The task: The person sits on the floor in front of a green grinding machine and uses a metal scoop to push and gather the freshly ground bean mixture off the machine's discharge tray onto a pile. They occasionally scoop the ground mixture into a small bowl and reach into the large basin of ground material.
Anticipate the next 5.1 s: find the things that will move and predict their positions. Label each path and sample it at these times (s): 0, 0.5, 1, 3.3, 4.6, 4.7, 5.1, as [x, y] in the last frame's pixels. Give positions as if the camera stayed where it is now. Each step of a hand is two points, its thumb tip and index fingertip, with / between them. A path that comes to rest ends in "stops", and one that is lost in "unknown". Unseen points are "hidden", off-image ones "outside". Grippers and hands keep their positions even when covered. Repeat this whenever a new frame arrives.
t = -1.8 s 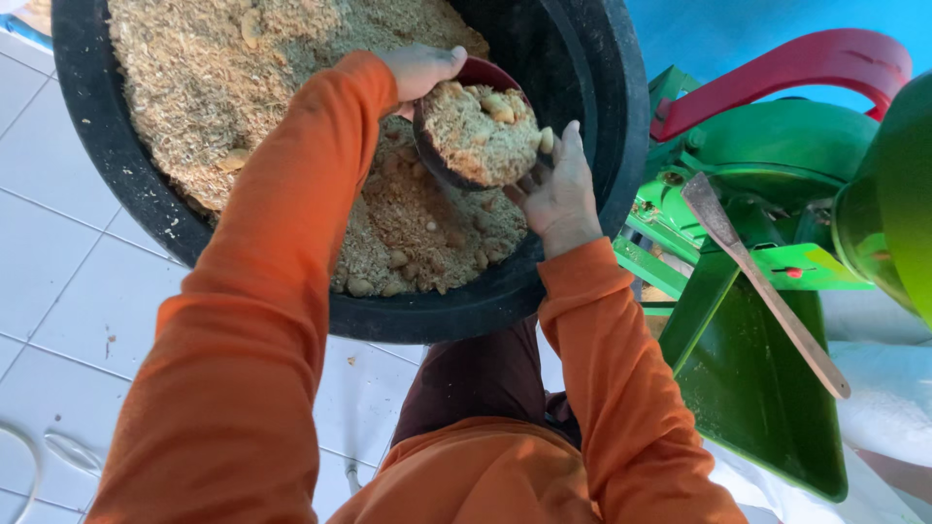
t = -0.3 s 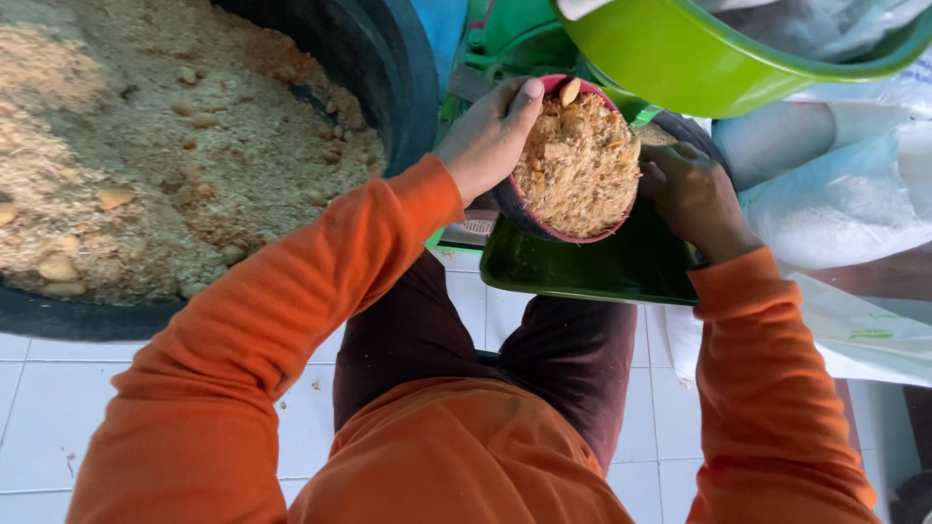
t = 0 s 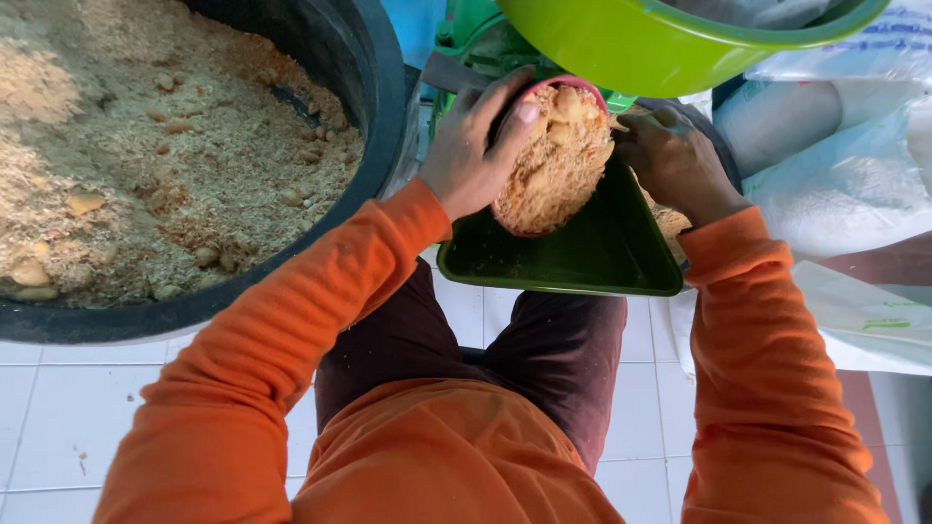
small black bowl with red inside: [550, 157] [559, 159] [565, 177] [262, 76] hidden hidden hidden
long wooden spatula: [466, 79] [545, 98] [588, 109] hidden hidden hidden [253, 122]
left hand: [531, 115]/[525, 71] [554, 203]/[577, 140] [551, 224]/[598, 205] [306, 110]/[308, 50] [361, 112]/[339, 102] stops
right hand: [620, 142]/[620, 116] [608, 158]/[601, 125] [629, 157]/[626, 124] unknown

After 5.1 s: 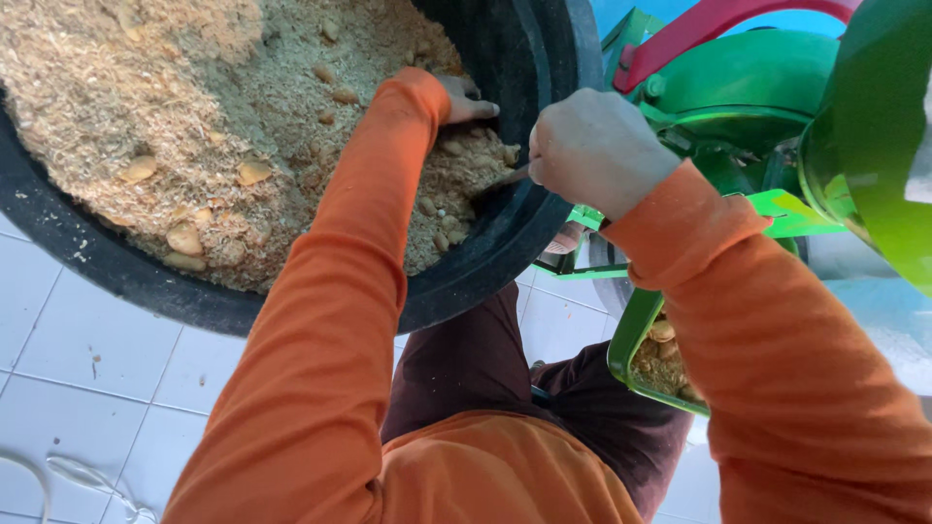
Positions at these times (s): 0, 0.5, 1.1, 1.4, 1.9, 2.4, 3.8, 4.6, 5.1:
long wooden spatula: [505, 180] [516, 162] [530, 137] [647, 111] [647, 174] [712, 216] [868, 389] [779, 330] [773, 334]
left hand: [496, 113]/[472, 87] [495, 108]/[469, 91] [479, 76]/[452, 74] [465, 75]/[473, 64] [415, 16]/outside unknown
right hand: [542, 163]/[550, 163] [507, 179]/[513, 188] [565, 148]/[571, 151] [688, 159]/[696, 140] [700, 263]/[717, 239] [774, 319]/[804, 284] [893, 407]/outside [792, 379]/[833, 405] [781, 383]/[820, 405]

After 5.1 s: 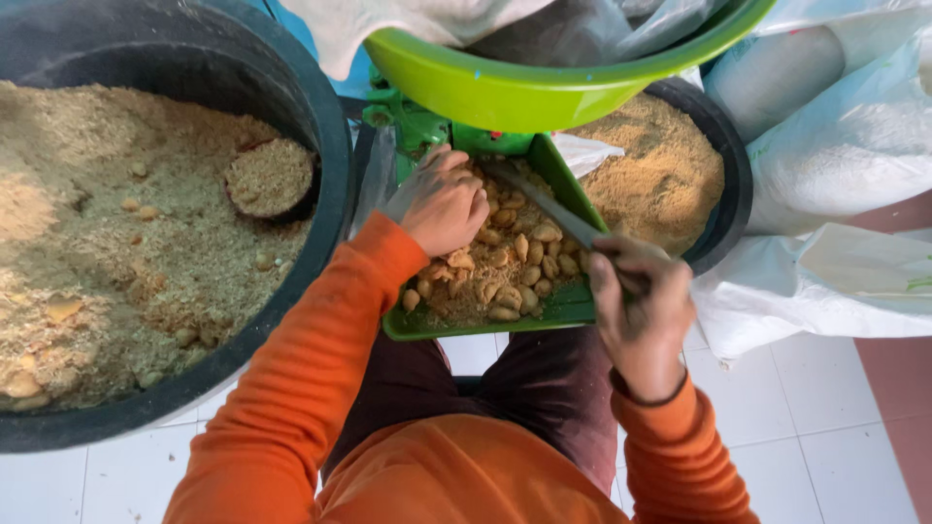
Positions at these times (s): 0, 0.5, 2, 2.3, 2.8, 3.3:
long wooden spatula: [568, 221] [672, 251] hidden [605, 187] stops
whitish plastic outlet sleeve: [585, 153] [585, 153] [533, 184] [552, 182] [544, 176] [546, 186]
left hand: [483, 196]/[465, 200] [475, 195]/[485, 175] [553, 173]/[564, 161] [566, 162]/[573, 158] [572, 166]/[576, 164] [569, 167]/[569, 169]
right hand: [603, 262]/[640, 264] [796, 325]/[830, 343] [558, 145]/[558, 140] [635, 185]/[631, 191] [534, 151]/[528, 144] [622, 187]/[618, 194]

